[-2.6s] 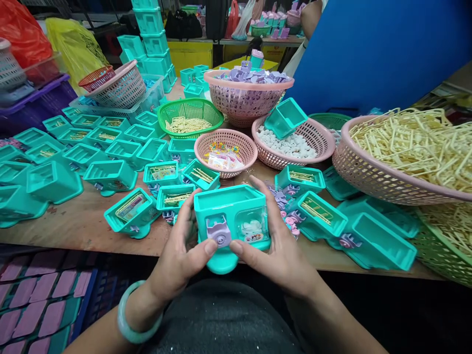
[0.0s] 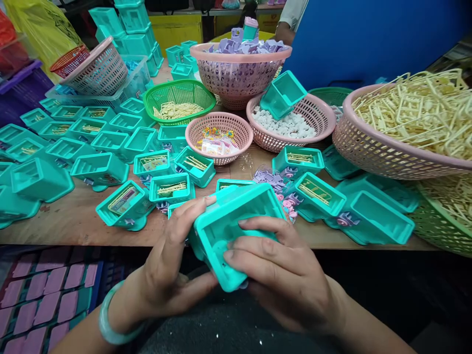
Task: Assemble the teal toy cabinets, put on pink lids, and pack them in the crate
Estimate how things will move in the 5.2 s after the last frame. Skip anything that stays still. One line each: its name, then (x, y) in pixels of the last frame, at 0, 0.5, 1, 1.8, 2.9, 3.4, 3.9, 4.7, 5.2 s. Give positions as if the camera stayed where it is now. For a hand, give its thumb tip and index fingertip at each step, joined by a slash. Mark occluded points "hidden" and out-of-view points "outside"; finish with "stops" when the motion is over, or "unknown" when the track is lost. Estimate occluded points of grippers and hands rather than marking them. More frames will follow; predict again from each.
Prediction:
teal toy cabinet: (240, 232) (243, 230) (235, 216) (219, 200) (218, 198) (232, 225) (226, 210) (268, 222) (216, 201)
left hand: (220, 268)/(203, 206) (220, 268)/(206, 204) (225, 261)/(204, 185) (199, 223)/(196, 181) (225, 247)/(187, 170) (234, 276)/(189, 185) (204, 215)/(198, 182) (257, 210)/(247, 186) unknown
right hand: (249, 276)/(226, 261) (239, 279)/(225, 261) (232, 262)/(228, 230) (212, 240)/(216, 229) (220, 236)/(219, 202) (238, 265)/(245, 223) (223, 222)/(245, 160) (274, 228)/(293, 176) (234, 247)/(248, 198)

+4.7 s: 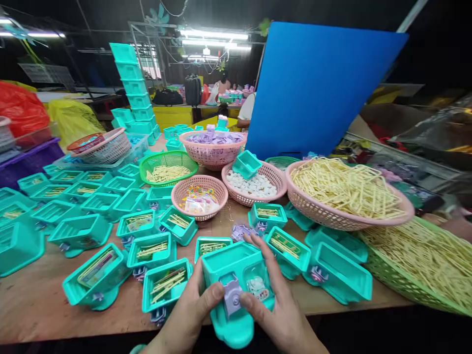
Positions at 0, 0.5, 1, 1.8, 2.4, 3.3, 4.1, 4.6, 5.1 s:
teal toy cabinet: (237, 287) (192, 266) (153, 248) (195, 253) (211, 259) (210, 253) (205, 249) stops
small pink knob: hidden hidden hidden hidden (219, 254) (221, 265) (227, 268) (227, 272) (222, 275)
right hand: (242, 293)/(255, 238) (206, 320)/(216, 263) (261, 274)/(256, 274) (248, 269)/(244, 268) (224, 251)/(218, 245) (227, 268)/(224, 269) (230, 271)/(225, 279) (232, 275)/(225, 285) (228, 276)/(220, 285)

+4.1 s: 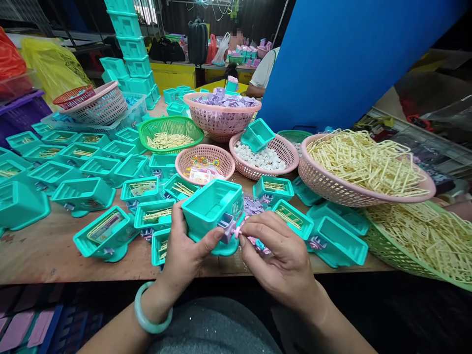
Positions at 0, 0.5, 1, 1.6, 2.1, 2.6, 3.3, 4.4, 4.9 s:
teal toy cabinet: (214, 213) (215, 214) (215, 215) (226, 230) hidden hidden hidden hidden hidden
small pink knob: (238, 231) (237, 235) (232, 237) (202, 285) hidden hidden hidden hidden hidden
pale yellow plastic parts frames: hidden hidden hidden hidden hidden hidden hidden (333, 207) (292, 185)
left hand: (222, 225)/(197, 205) (224, 229)/(198, 205) (224, 234)/(195, 208) (200, 299)/(170, 217) unknown
right hand: (241, 235)/(237, 241) (242, 238)/(236, 246) (237, 239)/(231, 246) (200, 289)/(222, 208) outside/(105, 281) (211, 249)/(211, 236) (413, 235)/(401, 230) (355, 237)/(357, 223) (361, 188)/(357, 174)

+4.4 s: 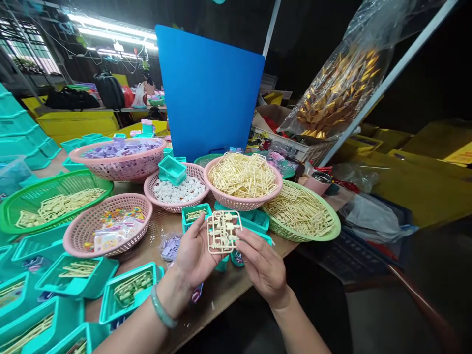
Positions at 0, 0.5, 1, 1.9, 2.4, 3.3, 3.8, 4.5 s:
pale yellow plastic parts frames: (224, 232) (197, 221) (205, 205) (194, 224) (147, 309) (23, 314) (31, 314) (19, 317)
sticker packet: hidden hidden hidden hidden hidden (114, 238) (46, 291) (43, 295)
left hand: (207, 215)/(228, 212) (199, 216)/(199, 208) (206, 197)/(204, 188) (175, 205)/(200, 199) (152, 287)/(169, 269) (19, 299)/(33, 279) (16, 294)/(37, 273) (24, 298)/(28, 286)
right hand: (244, 254)/(234, 245) (236, 208)/(230, 198) (239, 187)/(234, 190) (205, 243)/(189, 240) (150, 345)/(138, 295) (103, 228)/(109, 228) (18, 287)/(71, 277) (105, 204)/(112, 208)

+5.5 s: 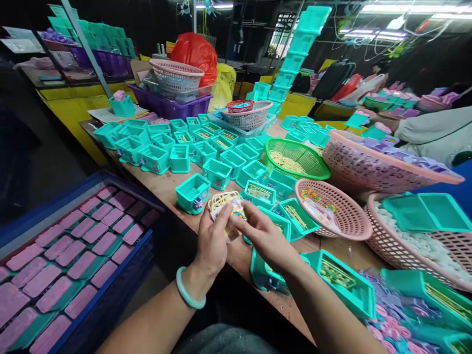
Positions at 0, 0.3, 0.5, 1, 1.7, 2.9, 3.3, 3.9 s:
teal toy cabinet: (193, 193) (193, 192) (189, 193) (189, 205) (194, 198) hidden (191, 182) (191, 182)
pale yellow plastic parts frames: (223, 208) (229, 178) (220, 170) (194, 200) (195, 193) hidden (191, 180) (191, 180)
sticker packet: (230, 209) (230, 177) (220, 168) (195, 199) (197, 192) hidden (192, 180) (192, 180)
left hand: (232, 201)/(227, 194) (201, 201)/(181, 182) (193, 205)/(180, 185) (187, 217)/(182, 188) (189, 211)/(184, 181) unknown
right hand: (232, 214)/(231, 201) (223, 179)/(223, 177) (214, 173)/(215, 166) (203, 194)/(196, 194) (205, 206)/(200, 189) (253, 230)/(257, 224) (354, 310)/(340, 292) (367, 317)/(362, 296)

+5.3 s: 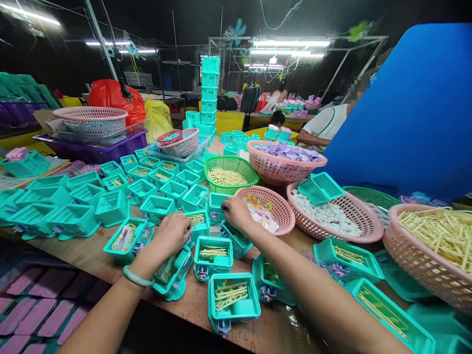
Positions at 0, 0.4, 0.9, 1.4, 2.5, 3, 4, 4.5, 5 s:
teal toy cabinet: (219, 206) (217, 205) (219, 210) (219, 212) (232, 238) (236, 243) (231, 243) stops
sticker packet: hidden hidden hidden hidden hidden (253, 210) (236, 184) (263, 192) (405, 278)
small bag of colourful beads: hidden hidden hidden hidden hidden hidden (247, 204) (287, 189) (425, 279)
left hand: (187, 231)/(190, 231) (184, 229)/(185, 232) (215, 219)/(220, 193) (222, 217)/(220, 196) (224, 256)/(240, 211) (254, 239)/(248, 202) (238, 187)/(241, 174) (264, 187)/(272, 184) (460, 294)/(396, 259)
right hand: (220, 210)/(222, 207) (224, 208)/(221, 208) (227, 215)/(220, 209) (252, 232)/(238, 224) (262, 231)/(254, 211) (251, 209)/(253, 205) (247, 202)/(248, 201) (291, 186)/(287, 188) (449, 301)/(427, 306)

